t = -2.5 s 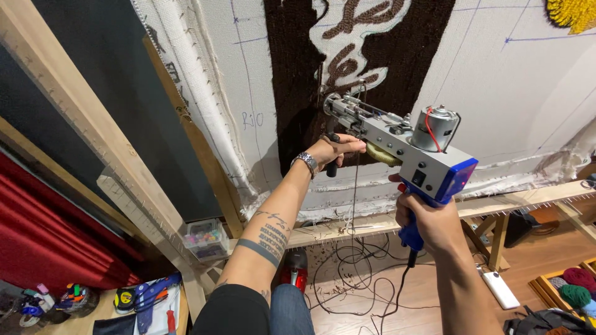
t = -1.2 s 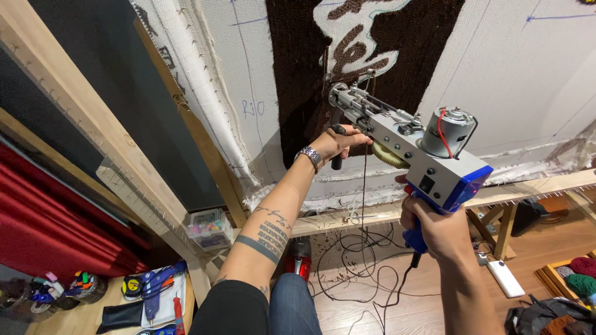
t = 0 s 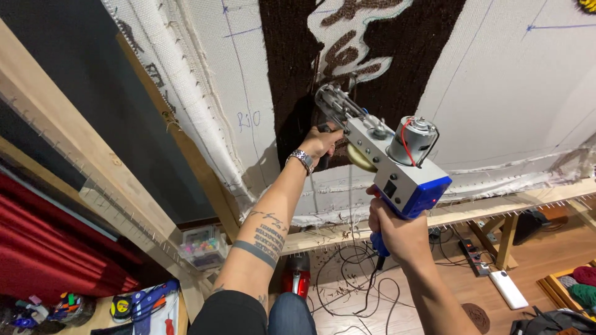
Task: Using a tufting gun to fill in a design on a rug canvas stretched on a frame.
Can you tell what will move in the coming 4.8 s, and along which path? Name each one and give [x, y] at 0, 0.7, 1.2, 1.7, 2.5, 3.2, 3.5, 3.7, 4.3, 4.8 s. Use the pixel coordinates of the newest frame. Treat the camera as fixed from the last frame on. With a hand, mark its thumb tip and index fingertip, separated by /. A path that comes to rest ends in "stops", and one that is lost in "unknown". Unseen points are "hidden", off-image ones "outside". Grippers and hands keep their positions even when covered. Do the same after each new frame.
silver and blue tufting gun: [384, 158] [388, 150] [392, 141] [397, 138] [399, 129] [402, 121] [404, 117] [409, 117] [493, 145] [525, 171]
brown yarn strand: [351, 186] [350, 182] [349, 178] [349, 174] [354, 170] [359, 165] [368, 174] [364, 175] [387, 178] [397, 196]
left hand: [341, 134]/[333, 138] [343, 127]/[331, 131] [348, 119]/[336, 122] [344, 116]/[330, 117] [349, 105]/[345, 106] [352, 99]/[345, 102] [359, 93]/[348, 105] [358, 94]/[352, 97] [398, 128]/[406, 129] [418, 147]/[420, 152]
right hand: [374, 204]/[366, 197] [377, 198]/[368, 189] [380, 188]/[374, 182] [383, 181]/[377, 179] [384, 176]/[379, 169] [387, 173]/[381, 166] [390, 169]/[385, 163] [392, 167]/[390, 167] [485, 214]/[459, 179] [514, 246]/[485, 205]

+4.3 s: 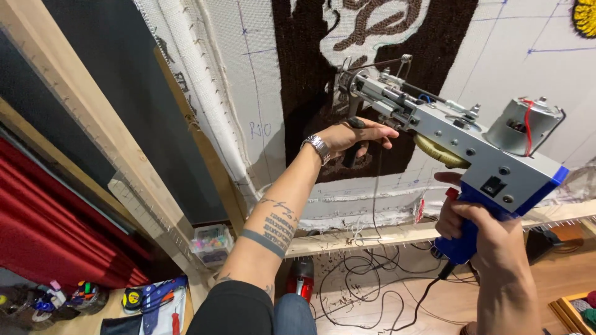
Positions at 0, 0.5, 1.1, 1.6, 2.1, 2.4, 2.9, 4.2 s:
silver and blue tufting gun: [466, 148] [491, 171] [438, 175] [420, 164] [374, 163] [382, 159] [385, 152] [389, 135]
brown yarn strand: [378, 177] [384, 192] [373, 200] [366, 192] [349, 189] [350, 187] [370, 181] [356, 175]
left hand: [387, 133]/[396, 135] [403, 150]/[407, 155] [383, 165]/[387, 169] [375, 154]/[372, 156] [346, 139]/[334, 141] [348, 135]/[342, 138] [347, 129]/[340, 130] [349, 109]/[342, 113]
right hand: [454, 205]/[435, 177] [478, 234]/[458, 200] [433, 230]/[428, 219] [414, 216]/[412, 209] [367, 208]/[361, 192] [368, 202]/[363, 192] [369, 191]/[362, 183] [372, 176]/[368, 169]

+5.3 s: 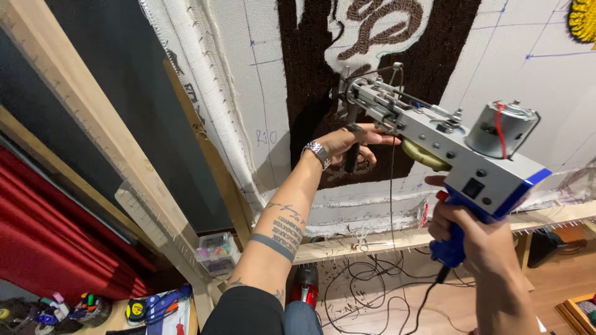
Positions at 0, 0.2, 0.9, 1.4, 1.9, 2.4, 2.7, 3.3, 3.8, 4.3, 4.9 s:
silver and blue tufting gun: [449, 149] [474, 158] [506, 201] [504, 247] [498, 252] [511, 255] [505, 257] [501, 261] [484, 270] [495, 276] [462, 286]
brown yarn strand: [391, 177] [400, 189] [461, 271] [461, 271] [461, 271] [461, 271] [461, 271] [461, 271] [461, 271] [461, 271] [390, 330]
left hand: [381, 139]/[393, 135] [401, 150]/[410, 144] [386, 152]/[391, 149] [351, 120]/[351, 124] [357, 135]/[346, 137] [357, 148]/[360, 153] [358, 137]/[353, 131] [349, 177]/[344, 177] [347, 147]/[348, 149] [367, 217]/[368, 221] [385, 277]/[390, 283]
right hand: [438, 205]/[427, 181] [467, 220]/[453, 194] [499, 271]/[478, 236] [503, 303]/[487, 273] [504, 313]/[494, 286] [516, 320]/[500, 291] [514, 322]/[500, 298] [509, 327]/[499, 304] [494, 334]/[476, 299] outside/[489, 318] outside/[468, 324]

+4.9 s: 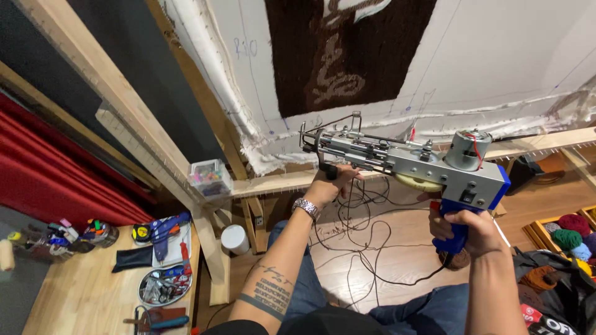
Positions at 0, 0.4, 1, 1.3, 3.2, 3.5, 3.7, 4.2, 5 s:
silver and blue tufting gun: [425, 171] [415, 185] [424, 190] [414, 182] [329, 159] [334, 162] [338, 160] [370, 145] [426, 91]
brown yarn strand: [352, 197] [338, 220] [338, 230] [342, 229] hidden hidden [436, 131] [338, 195] [363, 127]
left hand: [357, 170]/[362, 177] [350, 193]/[350, 194] [349, 193]/[352, 193] [339, 207]/[341, 189] [295, 170]/[295, 174] [294, 173]/[294, 179] [300, 169]/[301, 175] [317, 156]/[321, 159] [372, 92]/[357, 86]
right hand: [448, 218]/[425, 201] [441, 233]/[430, 223] [448, 236]/[423, 219] [444, 230]/[427, 218] unknown

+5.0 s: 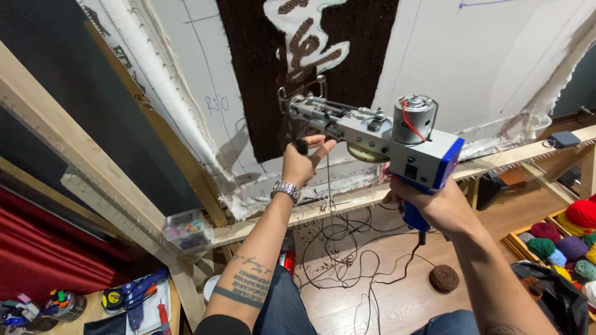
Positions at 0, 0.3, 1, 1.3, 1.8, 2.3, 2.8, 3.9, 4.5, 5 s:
silver and blue tufting gun: [382, 142] [384, 117] [366, 106] [363, 105] [357, 101] [338, 82] [330, 95] [358, 90] [391, 100] [378, 103]
brown yarn strand: [329, 181] [331, 160] [319, 151] [319, 152] [317, 152] [309, 145] [308, 144] [304, 152] [310, 154] [305, 158]
left hand: [335, 143]/[321, 137] [333, 116]/[322, 109] [319, 108]/[308, 101] [319, 107]/[308, 100] [318, 107]/[307, 100] [309, 95]/[301, 92] [309, 93]/[305, 90] [310, 99]/[320, 97] [326, 106]/[329, 109] [318, 127]/[316, 128]
right hand: [389, 186]/[393, 195] [381, 161]/[386, 171] [368, 150]/[368, 148] [365, 150]/[366, 148] [361, 148]/[362, 147] [332, 130]/[333, 129] [321, 127]/[318, 128] [355, 140]/[355, 126] [386, 150]/[380, 134] [374, 155]/[370, 141]

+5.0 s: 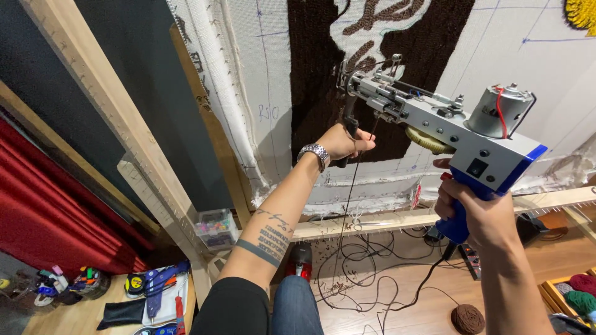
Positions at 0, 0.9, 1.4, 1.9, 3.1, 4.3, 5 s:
silver and blue tufting gun: [446, 128] [426, 123] [416, 118] [383, 120] [422, 119] [438, 130] [422, 126]
brown yarn strand: [355, 174] [353, 172] [351, 170] [342, 162] [364, 164] [350, 176] [360, 172]
left hand: [373, 145]/[370, 146] [367, 142]/[357, 146] [367, 137]/[353, 145] [358, 118]/[351, 111] [366, 125]/[375, 119] [364, 150]/[360, 151] [370, 144]/[367, 141]
right hand: [443, 181]/[438, 166] [424, 171]/[420, 156] [414, 168]/[412, 154] [382, 158]/[377, 151] [417, 169]/[416, 153] [433, 180]/[429, 165] [421, 174]/[419, 158]

